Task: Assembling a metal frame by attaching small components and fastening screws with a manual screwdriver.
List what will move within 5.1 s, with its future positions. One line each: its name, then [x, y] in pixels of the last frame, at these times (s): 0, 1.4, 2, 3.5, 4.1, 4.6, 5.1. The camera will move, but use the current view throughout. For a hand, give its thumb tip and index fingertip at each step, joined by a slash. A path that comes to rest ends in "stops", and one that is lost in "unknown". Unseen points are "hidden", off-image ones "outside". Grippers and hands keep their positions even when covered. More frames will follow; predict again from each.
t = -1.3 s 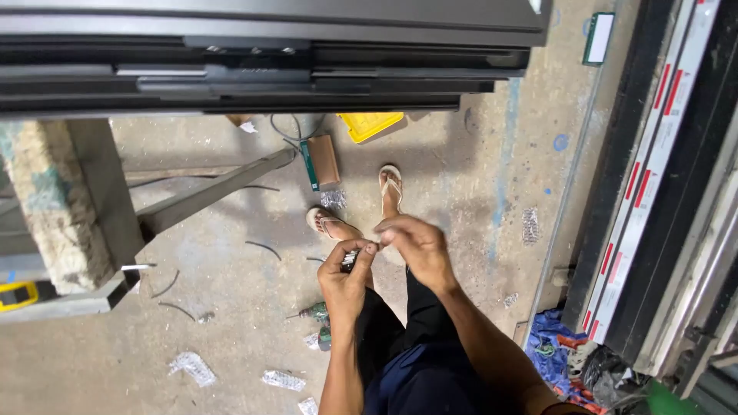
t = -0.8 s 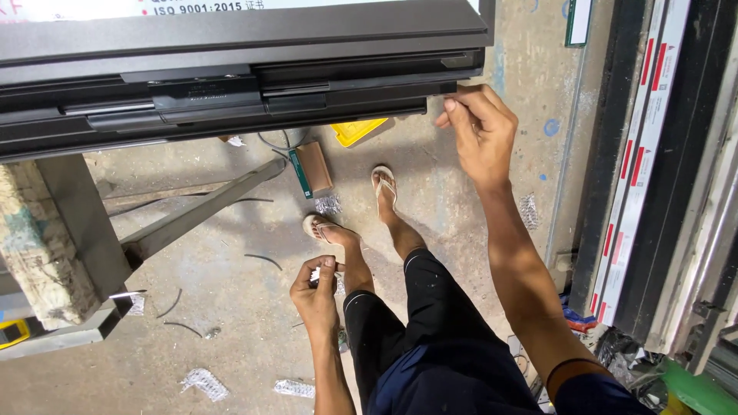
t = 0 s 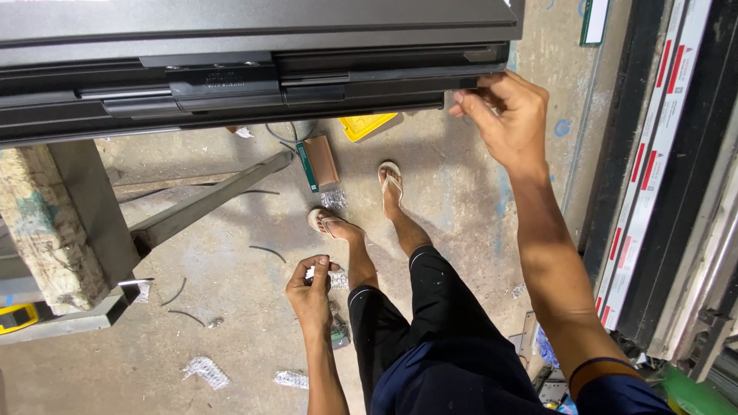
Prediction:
bunch of small metal plates: [309, 278] [296, 284] [319, 267] [316, 282] [319, 281] hidden hidden
small metal plate with holes: hidden hidden hidden [345, 260] [352, 258] [458, 92] [459, 93]
left hand: [324, 258]/[327, 261] [307, 269]/[310, 267] [307, 252]/[313, 252] [334, 262]/[336, 258] [339, 265]/[338, 262] [303, 261]/[316, 265] [303, 262]/[315, 265]
right hand: [456, 92]/[466, 100] [345, 173]/[350, 137] [335, 248]/[326, 231] [360, 267]/[351, 253] [357, 255]/[348, 249] [467, 96]/[465, 90] [452, 94]/[455, 89]

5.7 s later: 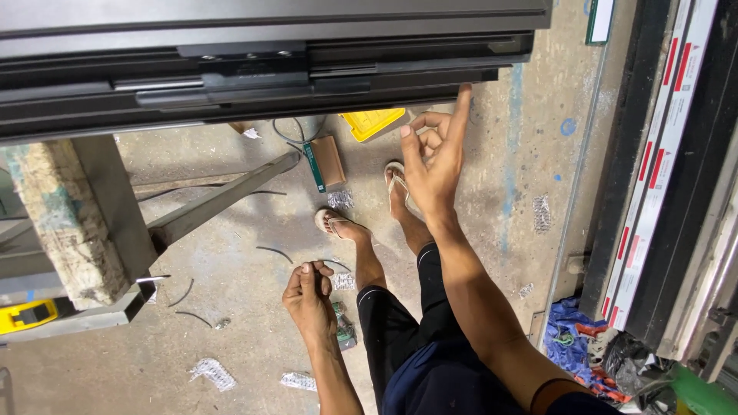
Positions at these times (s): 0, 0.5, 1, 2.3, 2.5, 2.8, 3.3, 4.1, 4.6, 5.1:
bunch of small metal plates: hidden hidden [330, 266] [324, 276] [328, 277] hidden hidden hidden hidden [313, 283]
small metal plate with holes: hidden hidden [342, 247] [352, 250] [360, 250] [397, 194] [471, 82] hidden hidden hidden
left hand: [307, 265]/[318, 270] [296, 269]/[308, 269] [325, 250]/[325, 245] [338, 254]/[330, 249] [345, 254]/[336, 246] [320, 264]/[323, 260] [310, 266]/[312, 261] [307, 265]/[310, 262] [292, 278]/[294, 275] [300, 278]/[294, 266]
right hand: [408, 129]/[468, 91] [366, 171]/[368, 148] [347, 235]/[339, 220] [365, 252]/[354, 237] [369, 247]/[359, 243] [475, 156]/[466, 152] [485, 87]/[482, 81] [435, 126]/[472, 92] [357, 163]/[358, 136] [335, 260]/[323, 247]

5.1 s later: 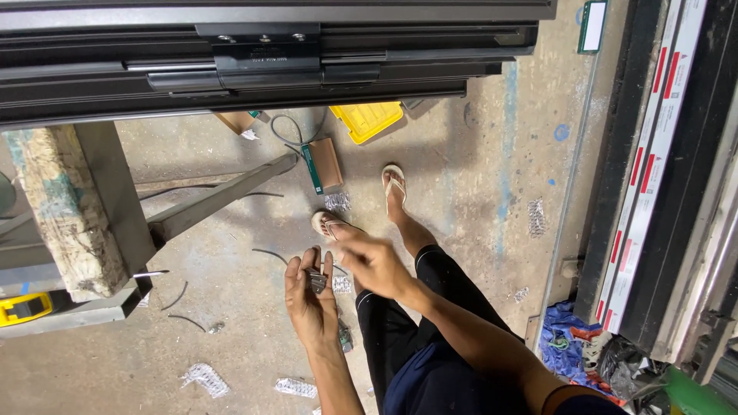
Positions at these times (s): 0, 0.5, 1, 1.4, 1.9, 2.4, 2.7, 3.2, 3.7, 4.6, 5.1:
bunch of small metal plates: [316, 280] [328, 270] [328, 268] [329, 266] [349, 264] [334, 275] [326, 277] [321, 275] [302, 288] hidden hidden
small metal plate with holes: hidden [331, 259] [360, 237] [360, 239] [374, 235] [483, 84] [490, 79] hidden hidden hidden hidden
left hand: [303, 275]/[297, 262] [318, 268]/[318, 258] [336, 249]/[340, 237] [345, 244]/[347, 243] [365, 247]/[372, 246] [345, 253]/[354, 256] [337, 255]/[346, 258] [330, 254]/[338, 253] [310, 265]/[318, 261] [340, 250]/[341, 246] [330, 253]/[339, 248]
right hand: [340, 255]/[328, 242] [344, 263]/[340, 257] [370, 246]/[364, 238] [375, 238]/[368, 235] [373, 248]/[372, 241] [491, 91]/[487, 91] [498, 81]/[491, 81] [451, 107]/[464, 86] [356, 160]/[343, 148] [349, 257]/[344, 250] [352, 259]/[348, 251]

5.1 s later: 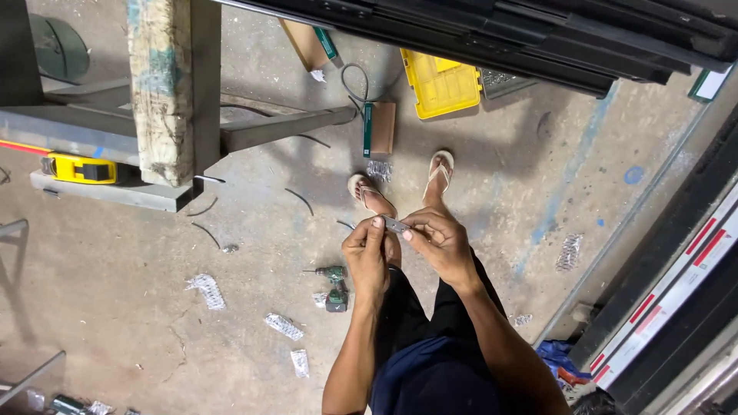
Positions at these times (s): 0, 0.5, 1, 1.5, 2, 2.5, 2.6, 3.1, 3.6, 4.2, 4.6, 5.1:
bunch of small metal plates: hidden hidden hidden hidden hidden hidden hidden [380, 230] [385, 233] [392, 237] [412, 237] hidden
small metal plate with holes: [393, 225] [600, 120] [625, 91] [625, 91] hidden hidden hidden hidden hidden hidden hidden hidden
small metal plate with holes: hidden hidden hidden hidden hidden hidden hidden hidden [402, 221] [426, 220] [444, 218] [606, 89]
left hand: [380, 218]/[390, 216] [360, 220]/[372, 216] [359, 223]/[367, 221] [359, 221]/[366, 221] [356, 221]/[361, 221] [340, 225]/[346, 223] [344, 226]/[342, 216] [364, 213]/[379, 209] [379, 219]/[393, 224] [412, 233]/[404, 211] [429, 219]/[439, 211] [391, 217]/[390, 203]
right hand: [403, 232]/[402, 222] [608, 136]/[604, 124] [639, 103]/[627, 99] [633, 94]/[610, 105] [527, 124]/[581, 98] [465, 139]/[464, 119] [441, 162]/[440, 141] [395, 229]/[392, 214] [412, 230]/[410, 224] [441, 226]/[438, 213] [449, 224]/[447, 215] [619, 93]/[622, 83]

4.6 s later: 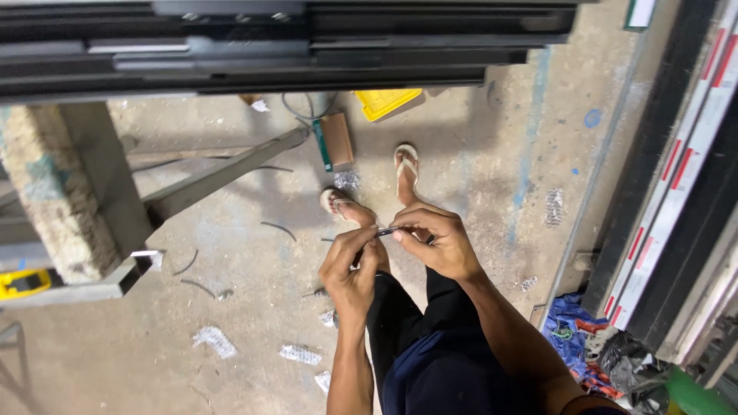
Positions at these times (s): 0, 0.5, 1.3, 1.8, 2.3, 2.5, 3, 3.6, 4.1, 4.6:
small metal plate with holes: [386, 231] [499, 69] hidden hidden hidden hidden hidden hidden hidden hidden
left hand: [370, 236]/[377, 226] [337, 241]/[335, 227] [331, 244]/[331, 230] [304, 253]/[306, 240] [322, 240]/[325, 230] [336, 240]/[338, 232] [349, 257]/[352, 247] [332, 252]/[336, 242] [290, 243]/[297, 235] [274, 246]/[278, 231]
right hand: [395, 233]/[389, 226] [510, 71]/[512, 59] [454, 110]/[488, 76] [407, 115]/[457, 81] [476, 88]/[468, 93] [477, 85]/[469, 72] [462, 68]/[452, 59] [419, 107]/[401, 110] [412, 107]/[428, 84] [372, 156]/[380, 129]

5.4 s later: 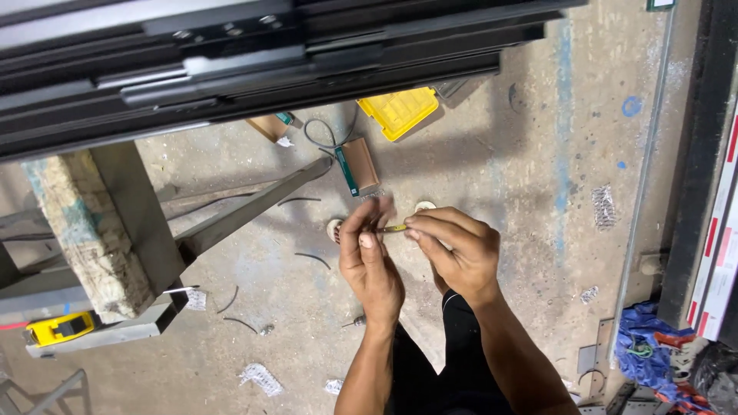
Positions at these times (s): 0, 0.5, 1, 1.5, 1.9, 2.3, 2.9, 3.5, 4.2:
small metal plate with holes: [394, 228] [451, 216] [512, 52] [516, 51] [504, 56] hidden hidden hidden hidden
left hand: [365, 233]/[368, 202] [428, 222]/[431, 207] [383, 216]/[368, 193] [384, 232]/[368, 213] [366, 237]/[351, 218] [355, 242]/[343, 225] [309, 105]/[316, 94] [326, 123]/[319, 102] [100, 346]/[88, 348]
right hand: [416, 229]/[407, 222] [467, 220]/[461, 203] [523, 53]/[518, 45] [525, 53]/[518, 49] [503, 56]/[502, 54] [453, 110]/[497, 70] [377, 122]/[406, 70] [375, 120]/[394, 77] [404, 294]/[402, 273]

